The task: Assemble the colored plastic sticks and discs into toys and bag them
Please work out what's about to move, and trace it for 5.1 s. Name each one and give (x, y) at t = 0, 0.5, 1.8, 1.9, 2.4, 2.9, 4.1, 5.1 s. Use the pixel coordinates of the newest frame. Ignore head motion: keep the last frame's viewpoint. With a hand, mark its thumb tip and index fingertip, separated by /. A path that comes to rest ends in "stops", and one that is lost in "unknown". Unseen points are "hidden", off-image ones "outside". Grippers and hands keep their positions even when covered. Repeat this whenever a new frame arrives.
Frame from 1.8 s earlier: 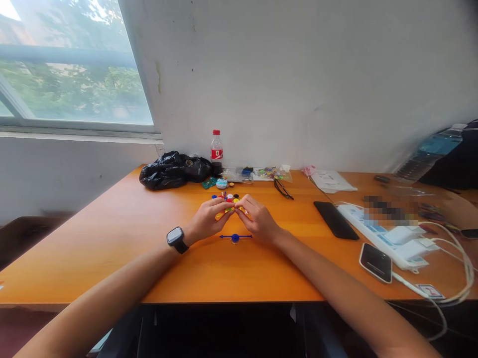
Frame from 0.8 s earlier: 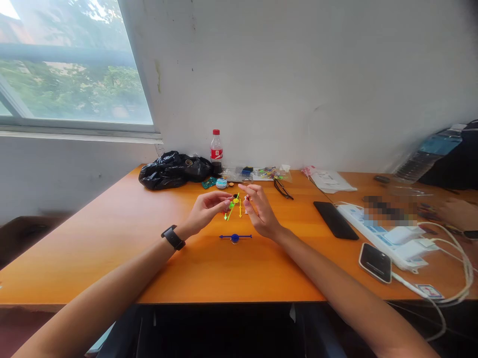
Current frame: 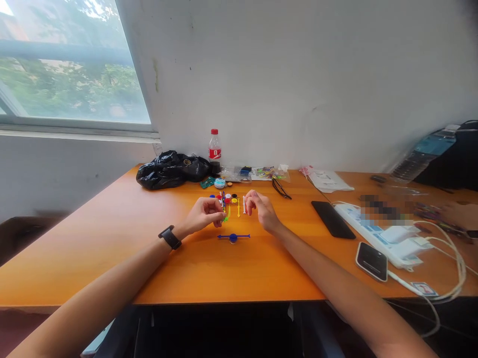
blue stick-and-disc toy: (233, 238) (233, 238) (233, 241) (233, 236) (236, 227) stops
green stick-and-disc toy: (223, 212) (222, 209) (223, 207) (222, 207) (222, 207) (222, 203) (223, 209) (210, 209)
left hand: (230, 214)/(221, 216) (223, 204)/(217, 207) (223, 202)/(218, 206) (223, 202)/(219, 205) (222, 201)/(218, 205) (222, 199)/(218, 202) (225, 205)/(219, 207) (217, 194)/(220, 205)
right hand: (253, 192)/(251, 215) (251, 193)/(248, 214) (236, 250)/(232, 239) (235, 245)/(233, 236) (235, 233)/(237, 229) (244, 192)/(233, 199) (267, 179)/(267, 209) (233, 213)/(245, 219)

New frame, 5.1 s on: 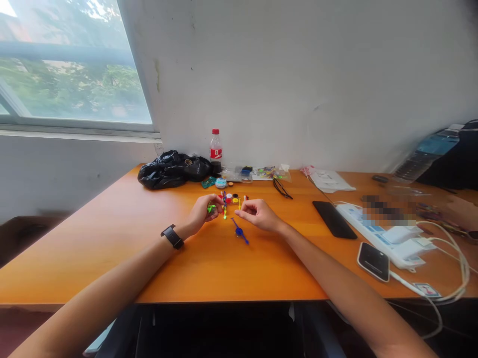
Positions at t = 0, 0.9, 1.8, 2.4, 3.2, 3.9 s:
blue stick-and-disc toy: (239, 232) (239, 232) (239, 230) (238, 233) (241, 240) (242, 243)
green stick-and-disc toy: (211, 209) (226, 200) (223, 216) (226, 233) (230, 237) (230, 240)
yellow plastic stick: (240, 203) (240, 203) (240, 203) (240, 203) (240, 203) (238, 212)
left hand: (218, 194)/(221, 204) (227, 196)/(228, 200) (231, 210)/(228, 210) (234, 229)/(232, 227) (242, 243)/(242, 240) (243, 250)/(247, 242)
right hand: (234, 213)/(246, 218) (237, 210)/(247, 219) (242, 233)/(236, 235) (237, 239)/(233, 237) (243, 207)/(241, 201) (240, 211)/(237, 213)

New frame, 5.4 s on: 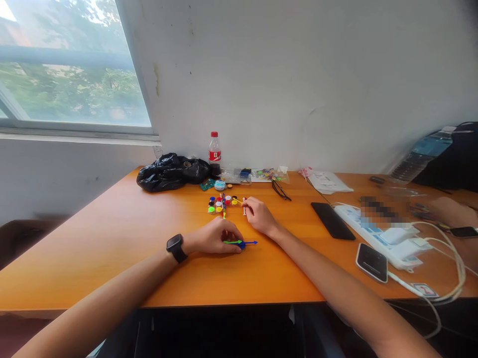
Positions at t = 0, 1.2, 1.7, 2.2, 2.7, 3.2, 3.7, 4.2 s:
yellow plastic stick: hidden (240, 213) (240, 213) (237, 218) (237, 209) (233, 211) (242, 199) (226, 210)
yellow plastic disc: (235, 202) (235, 202) (235, 202) (230, 222) (229, 214) (229, 212) stops
left hand: (242, 252)/(243, 244) (230, 213)/(231, 210) (229, 215)/(231, 212) (230, 223)/(233, 218) (233, 219)/(232, 214) (233, 217)/(232, 210) (234, 216)/(231, 209) (234, 215)/(233, 206)
right hand: (247, 207)/(242, 210) (247, 211)/(253, 217) (248, 209)/(251, 215) (245, 214)/(249, 221) (248, 210)/(248, 207) (238, 212)/(240, 210) (248, 199)/(255, 207) (235, 208)/(235, 211)

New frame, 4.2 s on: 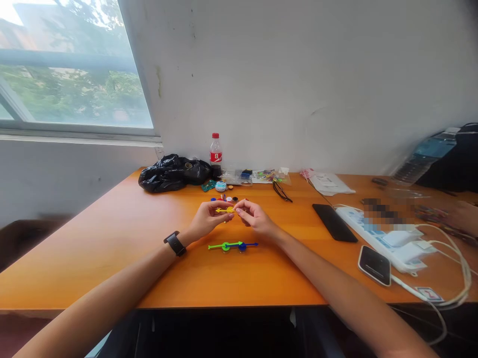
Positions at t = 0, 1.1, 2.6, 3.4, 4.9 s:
yellow plastic stick: (227, 211) (230, 211) (230, 204) (218, 193) (227, 199)
yellow plastic disc: (230, 210) (230, 211) (229, 202) (216, 195) (227, 200)
left hand: (234, 216)/(234, 207) (233, 214)/(236, 211) (230, 206)/(230, 204) (216, 194)/(219, 195) (224, 204)/(225, 197)
right hand: (236, 209)/(236, 212) (236, 213)/(234, 216) (259, 187)/(257, 212) (254, 192)/(251, 212) (250, 194)/(247, 209)

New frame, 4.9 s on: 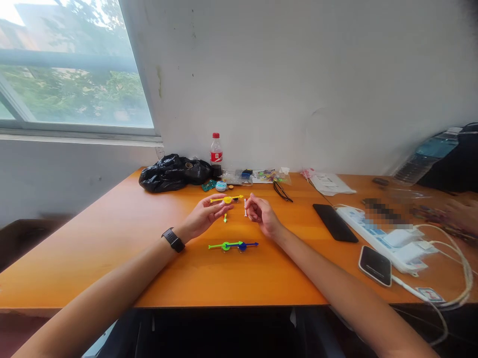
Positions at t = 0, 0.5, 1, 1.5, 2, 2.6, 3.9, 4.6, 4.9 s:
yellow plastic stick: (228, 199) (227, 208) (231, 219) (234, 229) (238, 240) stops
yellow plastic disc: (228, 200) (227, 208) hidden hidden hidden (237, 240) stops
left hand: (225, 204)/(226, 197) (232, 211)/(230, 208) (237, 215)/(234, 216) (240, 232)/(238, 236) (239, 250)/(239, 243) (239, 247)/(236, 244) (239, 232)/(234, 237) (225, 208)/(232, 201) (224, 212)/(233, 204)
right hand: (251, 194)/(248, 209) (245, 198)/(243, 211) (235, 216)/(240, 222) (240, 233)/(246, 237) (244, 240)/(247, 242) (251, 257)/(247, 244) (245, 211)/(248, 220) (250, 205)/(247, 205) (249, 205)/(245, 206)

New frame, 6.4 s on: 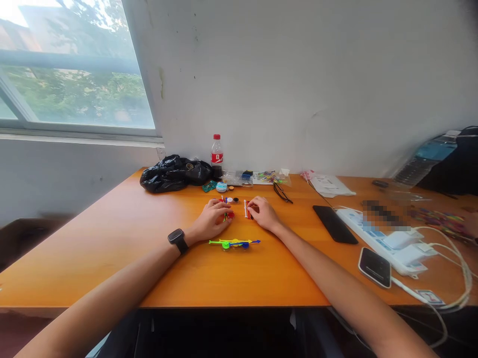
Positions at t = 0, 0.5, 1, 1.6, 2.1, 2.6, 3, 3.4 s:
red plastic stick: (248, 210) (248, 210) (242, 201) (238, 204) (228, 207) (231, 210) (232, 212) (231, 207)
right hand: (249, 207)/(248, 209) (248, 205)/(248, 207) (250, 200)/(250, 203) (244, 203)/(242, 206) (237, 212)/(235, 210) (237, 214)/(235, 218) (236, 215)/(235, 218) (237, 209)/(236, 208)

